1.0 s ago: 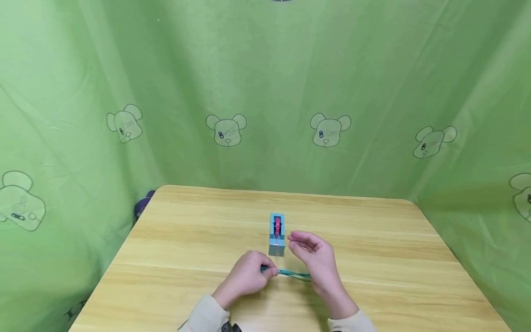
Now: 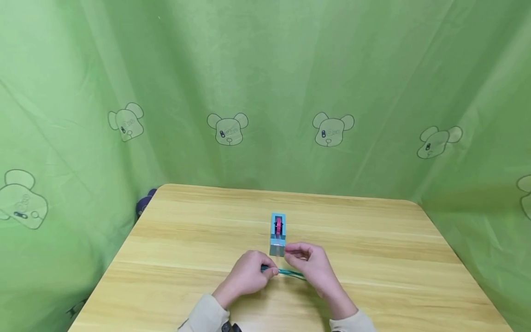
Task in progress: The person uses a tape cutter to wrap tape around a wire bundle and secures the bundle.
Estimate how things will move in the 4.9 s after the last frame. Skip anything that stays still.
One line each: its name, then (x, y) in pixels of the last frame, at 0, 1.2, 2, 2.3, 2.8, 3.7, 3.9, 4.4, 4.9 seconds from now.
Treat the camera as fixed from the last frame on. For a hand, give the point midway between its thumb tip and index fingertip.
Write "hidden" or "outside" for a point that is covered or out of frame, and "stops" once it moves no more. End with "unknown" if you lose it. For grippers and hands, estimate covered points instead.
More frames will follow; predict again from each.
right hand: (297, 251) (292, 270) (292, 273) stops

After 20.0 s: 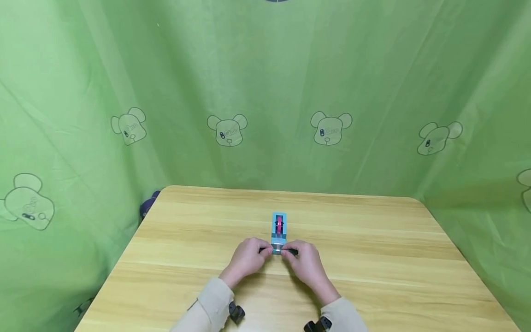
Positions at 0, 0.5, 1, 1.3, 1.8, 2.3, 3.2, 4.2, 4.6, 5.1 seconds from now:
left hand: (286, 251) (284, 252) (285, 250) (286, 248) (286, 247) (287, 247) (283, 239) (288, 237) stops

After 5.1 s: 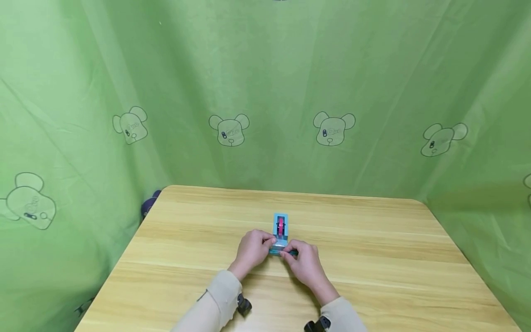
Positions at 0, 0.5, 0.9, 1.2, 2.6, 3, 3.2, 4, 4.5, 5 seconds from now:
green wire bundle: (280, 253) (281, 256) (281, 258) (280, 256) (283, 248) (285, 249) (285, 250) (286, 257) (287, 262) (286, 264)
left hand: (289, 239) (290, 240) (288, 239) (287, 239) (292, 238) (295, 242) (295, 243) (297, 252) (296, 258) (294, 262)
right hand: (294, 253) (296, 259) (295, 258) (295, 258) (300, 249) (301, 250) (302, 251) (304, 257) (302, 260) (301, 264)

